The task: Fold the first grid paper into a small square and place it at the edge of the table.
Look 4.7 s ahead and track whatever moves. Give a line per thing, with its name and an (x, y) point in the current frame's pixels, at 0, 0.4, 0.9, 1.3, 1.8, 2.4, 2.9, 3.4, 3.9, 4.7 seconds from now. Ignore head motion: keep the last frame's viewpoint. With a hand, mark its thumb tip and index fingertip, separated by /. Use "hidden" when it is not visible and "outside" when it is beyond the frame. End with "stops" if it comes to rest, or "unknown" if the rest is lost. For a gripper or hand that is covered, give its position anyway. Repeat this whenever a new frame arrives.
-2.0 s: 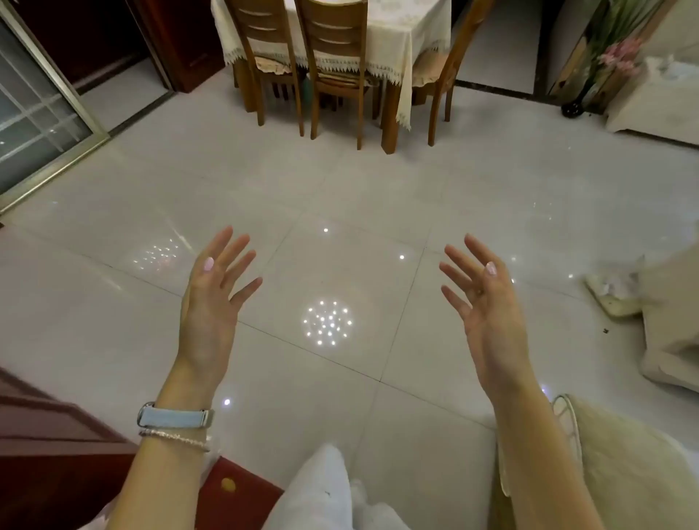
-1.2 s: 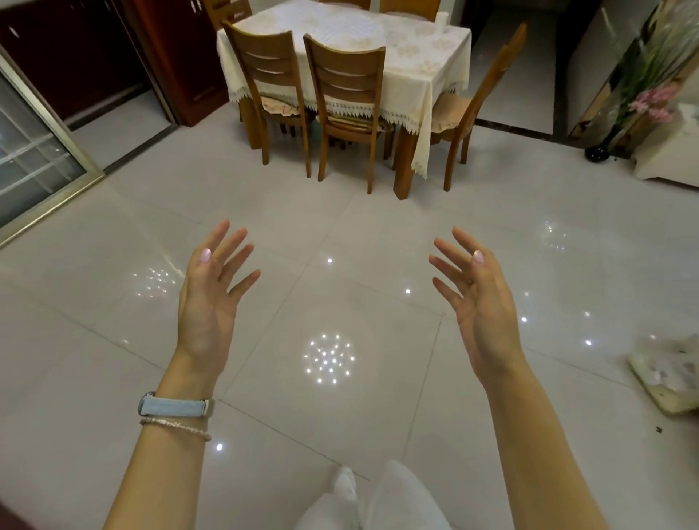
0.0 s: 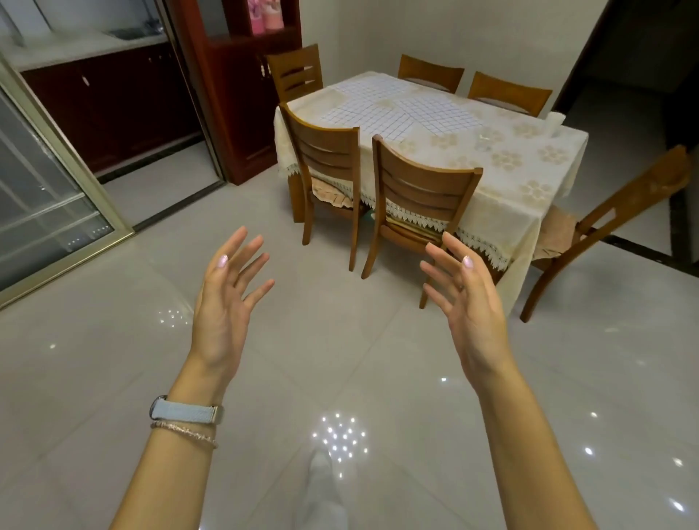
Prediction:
white grid paper (first): (368, 117) (368, 117) (368, 117) (368, 117) (368, 117) (368, 117) (368, 117) (368, 117) (366, 110) (351, 98)
left hand: (226, 255)/(245, 229) (229, 131)/(246, 122) (277, 75)/(288, 70) (284, 51)/(292, 48) (287, 36)/(296, 36) (310, 56)/(316, 54) (318, 95)/(321, 98) (320, 107)/(322, 109) (325, 97)/(323, 97) (341, 77)/(343, 76)
right hand: (464, 255)/(443, 233) (401, 143)/(392, 133) (394, 84)/(388, 78) (377, 59)/(372, 56) (353, 42)/(352, 41) (355, 54)/(354, 54) (342, 96)/(348, 95) (333, 121)/(343, 116) (326, 111)/(340, 108) (350, 68)/(350, 78)

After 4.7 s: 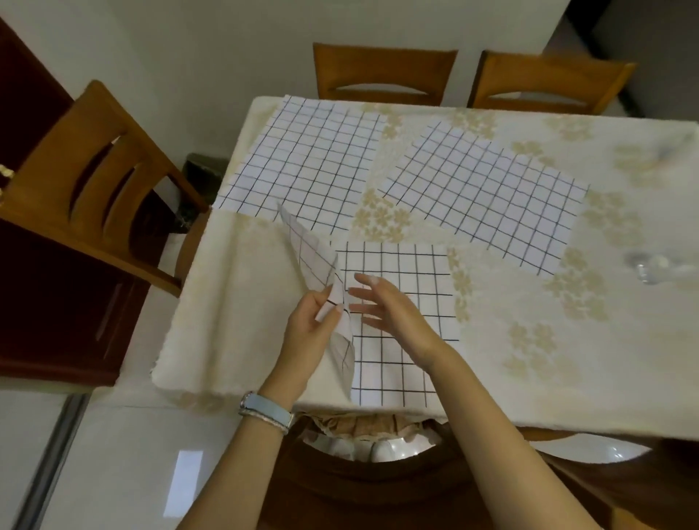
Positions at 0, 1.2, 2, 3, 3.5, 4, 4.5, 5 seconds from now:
white grid paper (first): (371, 311) (400, 325) (396, 326) (401, 329) (396, 324) (397, 324) (398, 323) (395, 304)
left hand: (342, 306)/(344, 298) (398, 356)/(393, 327) (385, 344)/(376, 315) (369, 331)/(354, 301) (368, 335)/(354, 303) (358, 418)/(365, 387) (351, 384)/(359, 369) (356, 327)/(354, 323)
right hand: (365, 278)/(352, 276) (462, 348)/(465, 344) (435, 324)/(435, 305) (350, 288)/(350, 262) (380, 360)/(380, 323) (444, 406)/(437, 368) (445, 406)/(438, 361) (454, 353)/(448, 344)

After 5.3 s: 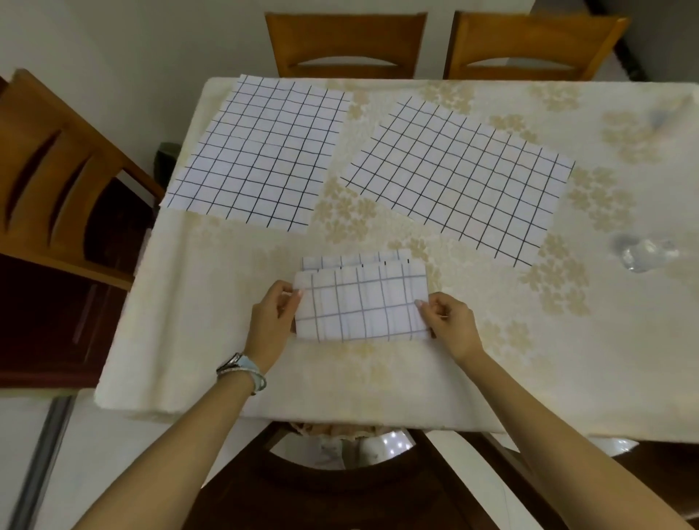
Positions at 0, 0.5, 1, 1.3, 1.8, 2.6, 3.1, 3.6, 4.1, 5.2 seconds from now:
white grid paper (first): (360, 298) (359, 296) (359, 292) (359, 293) (357, 294) (360, 294) (347, 297) (358, 287) (377, 291) (377, 295)
left hand: (299, 293)/(298, 299) (306, 290)/(302, 300) (316, 290)/(316, 273) (351, 306)/(343, 275) (338, 300)/(313, 267) (309, 310)/(299, 305) (297, 305)/(295, 310) (340, 299)/(336, 297) (400, 310)/(396, 294) (377, 327)/(369, 290)
right hand: (420, 303)/(433, 321) (408, 282)/(414, 294) (401, 271)/(408, 258) (356, 297)/(356, 271) (372, 290)/(378, 261) (356, 325)/(355, 296) (355, 328)/(356, 298) (347, 333)/(349, 296) (398, 293)/(397, 303) (396, 299)/(398, 275)

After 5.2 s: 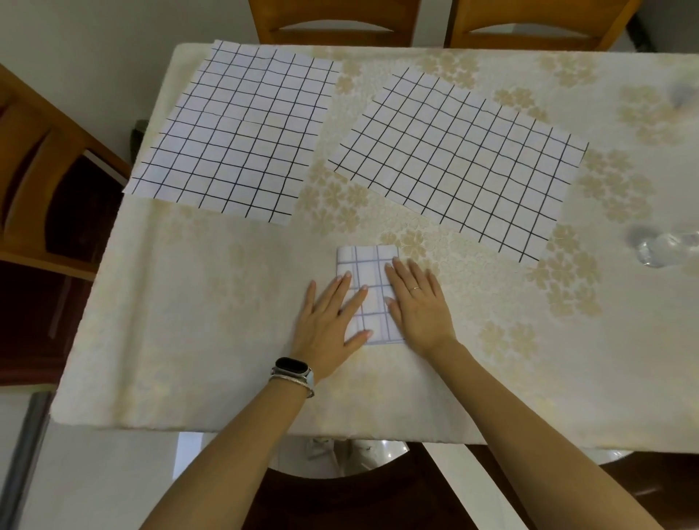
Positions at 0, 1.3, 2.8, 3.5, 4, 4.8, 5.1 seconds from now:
white grid paper (first): (369, 294) (378, 292) outside outside outside outside outside
left hand: (368, 330)/(359, 288) (359, 288)/(361, 289) outside outside outside outside outside
right hand: (390, 298)/(392, 271) (401, 304)/(413, 282) outside outside outside outside outside

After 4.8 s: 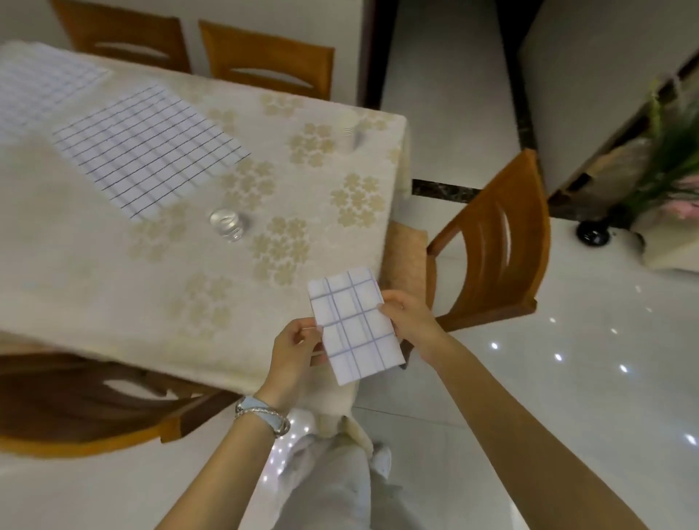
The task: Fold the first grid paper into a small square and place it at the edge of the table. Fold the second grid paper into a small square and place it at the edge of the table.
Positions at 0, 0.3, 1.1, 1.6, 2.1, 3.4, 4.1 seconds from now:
white grid paper (first): (355, 326) (321, 331) (314, 341) (300, 349) stops
left hand: (318, 328)/(322, 327) (288, 349)/(292, 348) (286, 361)/(285, 359) (227, 244)/(227, 231) (337, 118)/(338, 103) (649, 13)/(635, 12) outside
right hand: (382, 307)/(372, 300) (338, 305)/(331, 299) (327, 310)/(319, 309) (344, 176)/(324, 177) (537, 84)/(500, 74) outside outside

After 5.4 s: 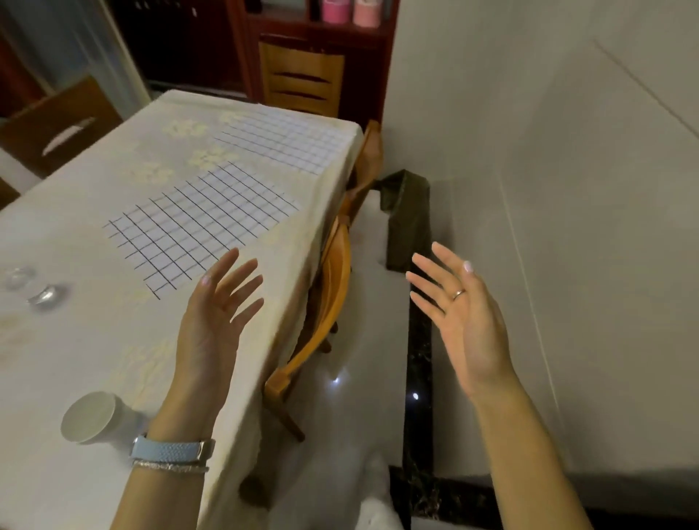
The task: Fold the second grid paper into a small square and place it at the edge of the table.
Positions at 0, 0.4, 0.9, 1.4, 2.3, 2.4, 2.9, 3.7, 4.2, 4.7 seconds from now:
white grid paper (second): (200, 225) (200, 225) (200, 225) (200, 225) (200, 225) (209, 224) (211, 219) (227, 205) (228, 235) (227, 233)
left hand: (212, 274)/(238, 250) (201, 228)/(212, 215) (194, 165)/(198, 159) (216, 150)/(213, 146) (284, 181)/(260, 182) (283, 181)/(260, 183) (264, 179)/(262, 176) (215, 172)/(228, 173) (198, 230)/(200, 233) (193, 233)/(191, 234)
right hand: (463, 264)/(434, 245) (406, 152)/(381, 146) (321, 106)/(300, 106) (270, 105)/(255, 111) (266, 154)/(263, 166) (265, 157)/(262, 170) (258, 155)/(253, 160) (246, 146)/(234, 147) (236, 202)/(220, 197) (240, 207)/(220, 197)

